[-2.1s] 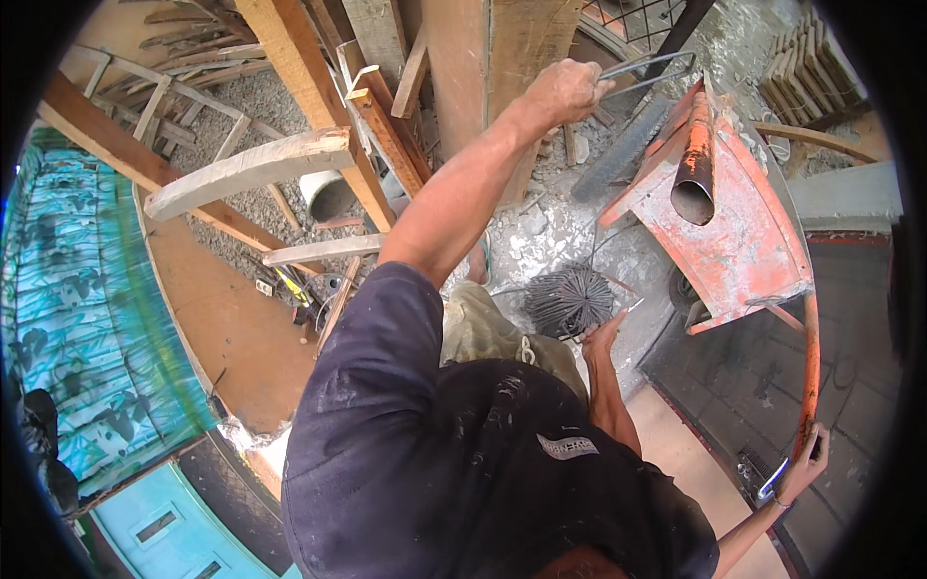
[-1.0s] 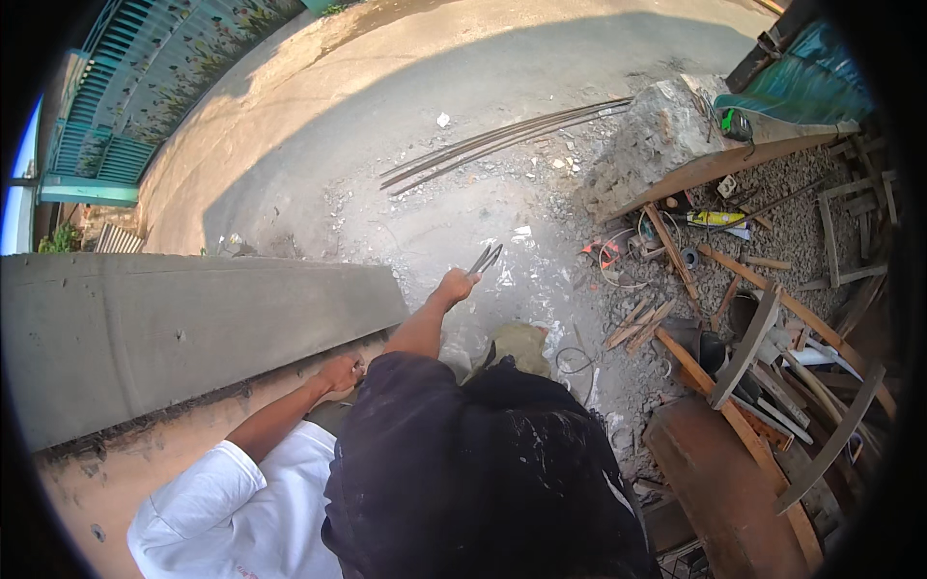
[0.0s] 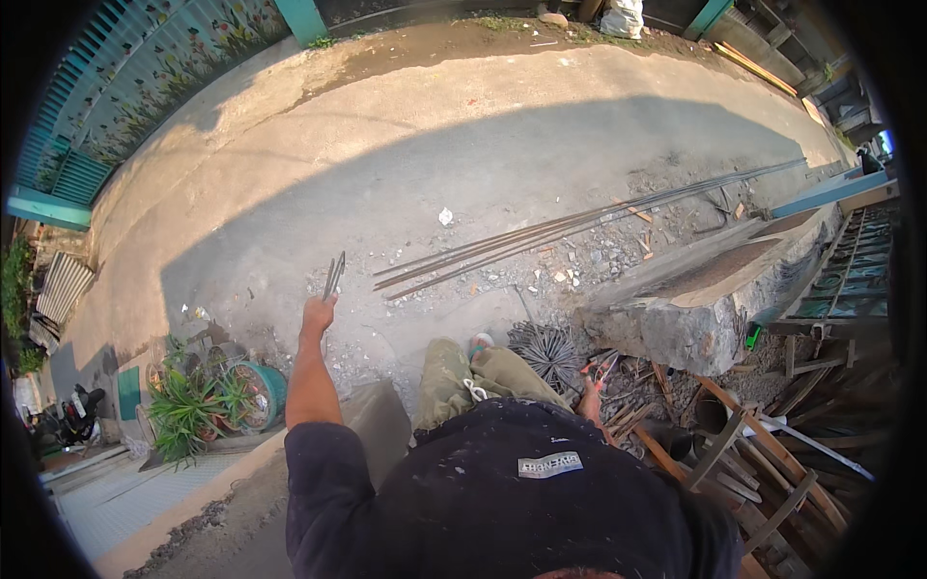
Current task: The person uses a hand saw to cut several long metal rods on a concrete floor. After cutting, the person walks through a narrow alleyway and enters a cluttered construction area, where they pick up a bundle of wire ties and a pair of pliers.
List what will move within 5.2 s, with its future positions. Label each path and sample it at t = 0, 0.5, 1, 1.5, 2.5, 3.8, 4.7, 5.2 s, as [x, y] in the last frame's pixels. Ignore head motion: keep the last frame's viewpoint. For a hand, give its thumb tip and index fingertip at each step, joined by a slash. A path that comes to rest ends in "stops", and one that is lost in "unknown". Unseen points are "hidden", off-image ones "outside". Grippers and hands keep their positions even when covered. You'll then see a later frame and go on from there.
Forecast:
pair of rectangular rebar stirrups: [333, 279] [315, 359] [294, 31] [268, 99] [411, 12] [416, 50] stops
large bundle of rebar stirrups: [543, 358] [531, 213] [511, 93] [475, 24] [448, 5] [452, 15] stops
red-handled snips: [598, 368] [586, 209] [555, 78] outside outside outside [478, 5] outside
left hand: [338, 293]/[330, 306] [316, 339]/[313, 345] [302, 22]/[292, 37] [274, 74]/[274, 84] outside [451, 18]/[448, 26] [470, 5]/[477, 5] outside
right hand: [590, 377]/[583, 390] [564, 281]/[571, 273] [547, 75]/[552, 86] outside/[499, 5] outside outside outside/[489, 2] outside/[483, 2]

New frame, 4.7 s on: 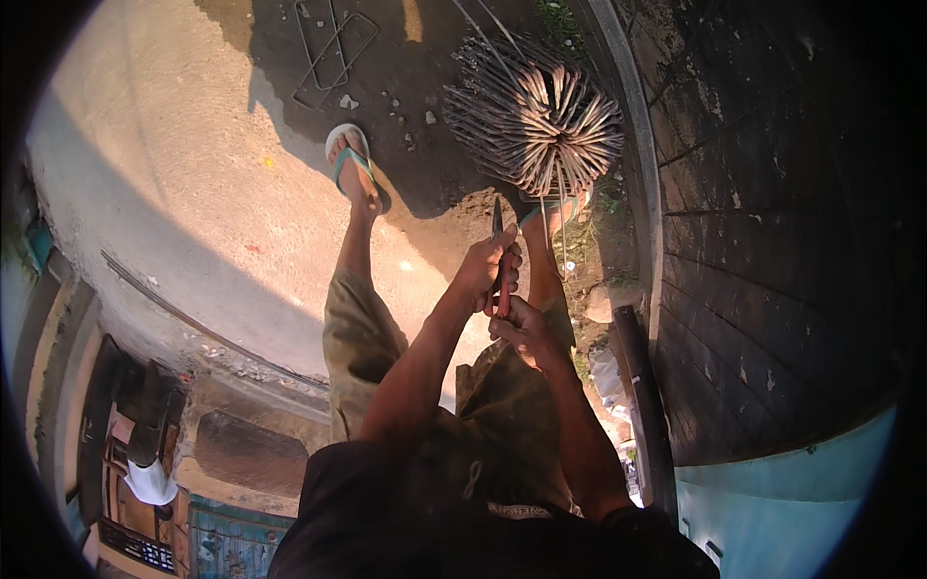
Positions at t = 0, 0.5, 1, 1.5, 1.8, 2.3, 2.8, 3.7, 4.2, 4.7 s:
large bundle of rebar stirrups: [536, 119] [536, 119] [540, 120] [532, 122] [512, 120] [515, 122] [530, 120] [519, 115] [505, 118] [502, 116]
red-handled snips: [500, 263] [573, 245] [626, 136] [654, 103] [577, 84] [533, 51] [607, 44] [565, 150] [573, 163] [579, 165]
left hand: [510, 227]/[513, 248] [592, 255]/[575, 233] [556, 93]/[541, 57] [541, 141]/[510, 99] [556, 140]/[530, 90] [559, 135]/[525, 87] [550, 120]/[537, 97] [526, 117]/[528, 72] [536, 114]/[518, 70] [532, 112]/[513, 71]
right hand: [498, 320]/[495, 308] [559, 276]/[555, 251] [606, 170]/[608, 172] [616, 125]/[636, 99] [557, 115]/[576, 88] [554, 81]/[566, 61] [583, 81]/[604, 73] [566, 140]/[588, 185] [565, 149]/[583, 170] [574, 157]/[585, 180]

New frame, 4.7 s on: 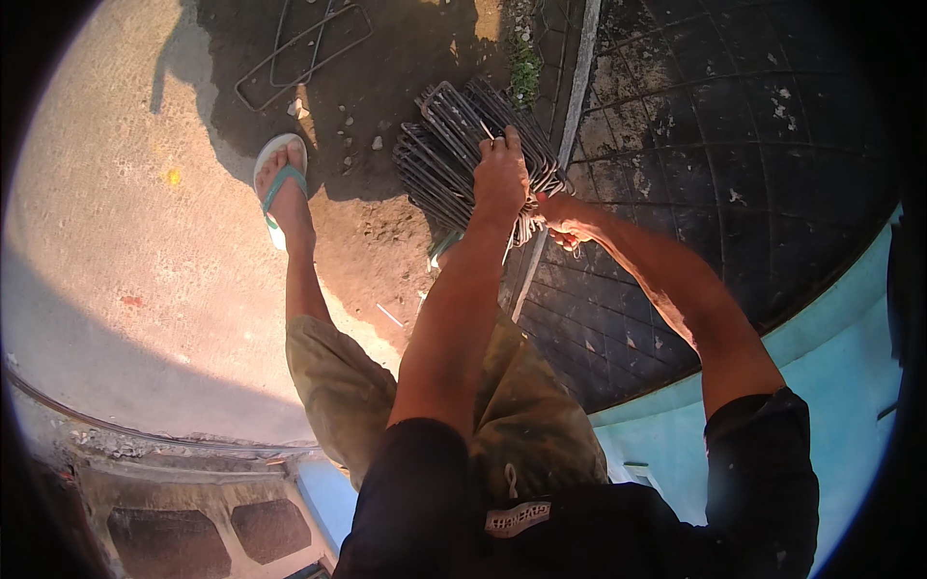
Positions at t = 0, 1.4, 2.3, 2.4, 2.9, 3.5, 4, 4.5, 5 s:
pair of rectangular rebar stirrups: [301, 49] [301, 49] [301, 49] [301, 49] [301, 49] [294, 43] [322, 72] [398, 244] [434, 219]
red-handled snips: [550, 220] [550, 181] [547, 186] [538, 197] [454, 202] [561, 78] [530, 78] stops
thick stack of rebar stirrups: hidden hidden hidden hidden hidden hidden [501, 133] [490, 125] [566, 155]
left hand: [513, 169]/[507, 129] [503, 178]/[485, 142] [490, 184]/[443, 160] [511, 202]/[472, 177] [478, 197]/[453, 196] [293, 84]/[290, 74] [330, 119]/[326, 130] [388, 239]/[398, 243] [442, 226]/[448, 229]
right hand: [533, 208]/[543, 227] [537, 189]/[561, 178] [542, 195]/[563, 184] [530, 208]/[553, 187] [469, 212]/[483, 173] [566, 93]/[562, 100] [466, 188]/[504, 145] [500, 175]/[515, 120] [594, 209]/[611, 150]

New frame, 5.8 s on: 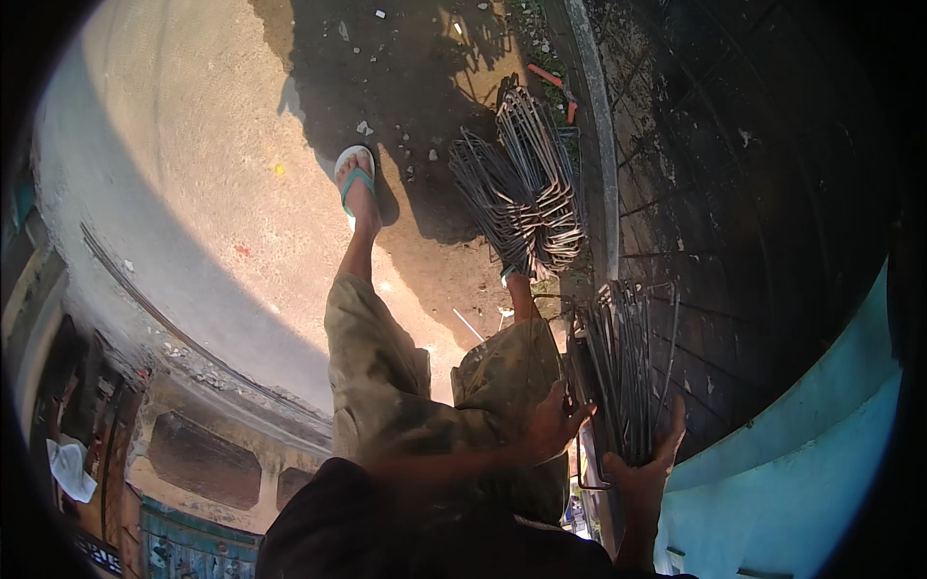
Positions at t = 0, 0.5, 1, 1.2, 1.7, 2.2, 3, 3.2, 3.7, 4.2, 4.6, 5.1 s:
pair of rectangular rebar stirrups: [569, 379] [496, 343] [429, 316] [406, 294] [374, 282] [374, 276] [260, 321] [217, 461] [363, 578] outside outside outside
thick stack of rebar stirrups: [626, 373] [564, 370] [466, 305] [466, 302] [436, 292] [440, 295] [390, 304] [297, 405] [389, 547] [402, 569] outside outside
thin stack of rebar stirrups: hidden hidden hidden hidden [514, 148] [524, 142] [715, 284] [625, 289] [420, 565] [401, 565] [431, 563] [469, 568]
thin tie wire: hidden hidden [518, 179] [518, 179] [518, 179] [575, 161] [835, 122] hidden hidden hidden hidden hidden
left hand: [592, 407]/[570, 398] [531, 394]/[522, 384] [468, 364]/[479, 335] [448, 340]/[472, 330] [440, 315]/[451, 312] [438, 316]/[445, 316] [385, 351]/[403, 316] [313, 430]/[313, 407] [430, 555]/[411, 536] outside/[407, 561] outside/[425, 574] outside
right hand: [618, 458]/[678, 396] [570, 432]/[586, 378] [469, 388]/[497, 325] [460, 384]/[486, 322] [493, 233]/[515, 199] [526, 182]/[542, 161] [718, 379]/[719, 355] [652, 343]/[658, 322] outside outside [482, 572]/outside outside

